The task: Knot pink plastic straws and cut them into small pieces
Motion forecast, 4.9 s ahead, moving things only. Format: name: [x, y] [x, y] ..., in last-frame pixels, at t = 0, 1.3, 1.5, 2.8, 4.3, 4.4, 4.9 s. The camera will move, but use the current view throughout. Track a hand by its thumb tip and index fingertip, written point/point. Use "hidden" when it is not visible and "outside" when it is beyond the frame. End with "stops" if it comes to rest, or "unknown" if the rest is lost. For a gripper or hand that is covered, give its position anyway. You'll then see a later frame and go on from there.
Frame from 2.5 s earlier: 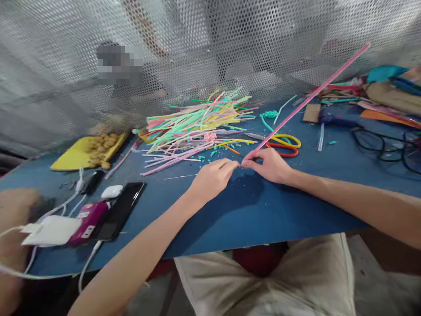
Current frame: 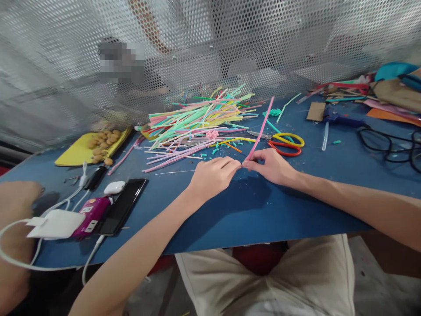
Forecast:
long pink plastic straw: [263, 129] [263, 126] [279, 107] [290, 94] [254, 138] stops
thin metal wire: [195, 170] [194, 168] [196, 170] [195, 170] [199, 178] stops
left hand: [236, 169]/[239, 168] [240, 169]/[238, 167] [242, 169]/[239, 166] [231, 156]/[230, 159] [243, 170]/[243, 170] [244, 170]/[244, 170] [243, 167]/[244, 166]
right hand: [243, 164]/[247, 170] [245, 163]/[248, 170] [245, 162]/[248, 167] [245, 159]/[247, 162] [249, 168]/[248, 169] [250, 166]/[250, 168] [249, 165]/[248, 164]

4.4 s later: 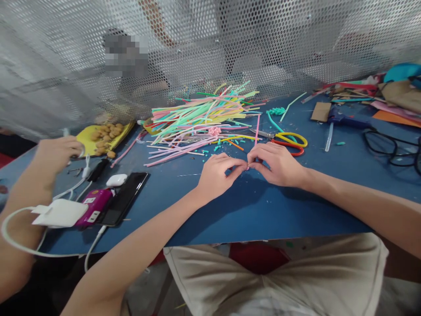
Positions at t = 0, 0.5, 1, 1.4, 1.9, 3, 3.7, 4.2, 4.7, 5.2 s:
left hand: [246, 167]/[246, 168] [244, 165]/[246, 164] [246, 168]/[246, 168] [244, 163]/[246, 162] [246, 166]/[249, 159] [248, 186]/[258, 157] [247, 179]/[255, 154] [239, 171]/[244, 169] [245, 185]/[244, 173] [246, 185]/[244, 173]
right hand: [252, 164]/[251, 166] [251, 163]/[250, 162] [252, 165]/[252, 166] [253, 164]/[255, 165] [253, 160]/[254, 160] [256, 157]/[255, 159] [256, 154]/[256, 156] [252, 171]/[252, 171] [251, 182]/[248, 182] [253, 184]/[250, 185]

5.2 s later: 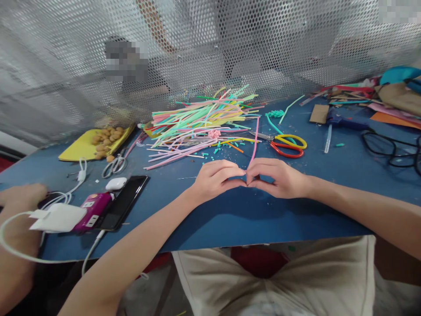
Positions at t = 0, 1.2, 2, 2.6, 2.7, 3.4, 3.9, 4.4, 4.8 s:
left hand: [246, 187]/[243, 175] [247, 188]/[243, 174] [246, 184]/[243, 172] [235, 173]/[239, 171] [235, 172]/[237, 170] [246, 184]/[242, 179] [239, 176]/[241, 174] [231, 169]/[236, 171] [241, 176]/[239, 178]
right hand: [253, 186]/[250, 187] [254, 186]/[251, 188] [256, 183]/[253, 185] [253, 176]/[251, 176] [252, 175]/[250, 174] [251, 184]/[249, 184] [254, 172]/[252, 173] [253, 162]/[249, 168] [248, 179]/[247, 173]

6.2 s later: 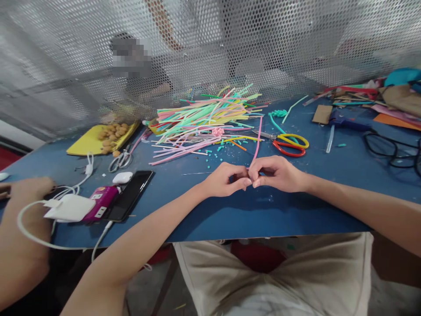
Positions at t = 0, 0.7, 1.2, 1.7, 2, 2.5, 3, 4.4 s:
thin metal wire: [207, 173] [206, 172] [203, 173] [204, 167] [204, 166] [203, 165] [201, 163] [200, 159]
left hand: [251, 182]/[245, 188] [247, 169]/[247, 175] [245, 168]/[243, 166] [242, 161]/[243, 159] [245, 164]/[246, 158] [245, 164]/[246, 162] stops
right hand: [255, 186]/[256, 183] [252, 173]/[254, 170] [257, 163]/[256, 164] [254, 160]/[250, 161] [253, 161]/[250, 161] [255, 162]/[252, 162] [257, 161]/[256, 162] [259, 162]/[255, 162]

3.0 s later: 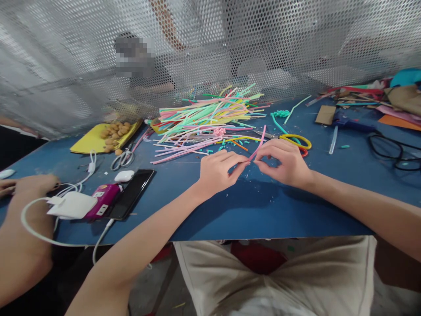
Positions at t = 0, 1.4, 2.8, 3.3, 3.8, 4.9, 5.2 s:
long pink plastic straw: [261, 142] [260, 136] [274, 146] [277, 149] [279, 149] [274, 152] [291, 135]
left hand: [248, 165]/[246, 163] [246, 165]/[246, 162] [251, 169]/[249, 166] [250, 170]/[252, 165] [252, 175]/[255, 171] [251, 170]/[252, 169] [251, 168]/[251, 167]
right hand: [258, 162]/[258, 162] [260, 162]/[256, 163] [256, 175]/[252, 163] [260, 169]/[257, 166] [262, 170]/[257, 170] [259, 168]/[255, 167] [257, 169]/[256, 166]

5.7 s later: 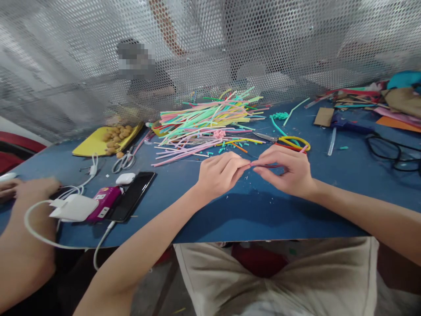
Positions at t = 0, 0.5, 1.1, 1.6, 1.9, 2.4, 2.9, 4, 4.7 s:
long pink plastic straw: [280, 162] [280, 164] [282, 158] [282, 157] [272, 157] [272, 158] [268, 154] [299, 142] [287, 140]
left hand: [247, 167]/[247, 165] [248, 169]/[247, 167] [249, 170]/[248, 167] [249, 170]/[248, 168] [242, 165]/[242, 164] [242, 164]/[244, 158] [239, 159]/[243, 153] [244, 164]/[243, 161] [252, 172]/[249, 169]
right hand: [257, 170]/[254, 166] [260, 171]/[258, 171] [263, 171]/[263, 171] [262, 171]/[263, 172] [266, 167]/[275, 169] [264, 163]/[260, 161] [257, 162]/[255, 156] [258, 164]/[250, 163] [259, 164]/[254, 165]

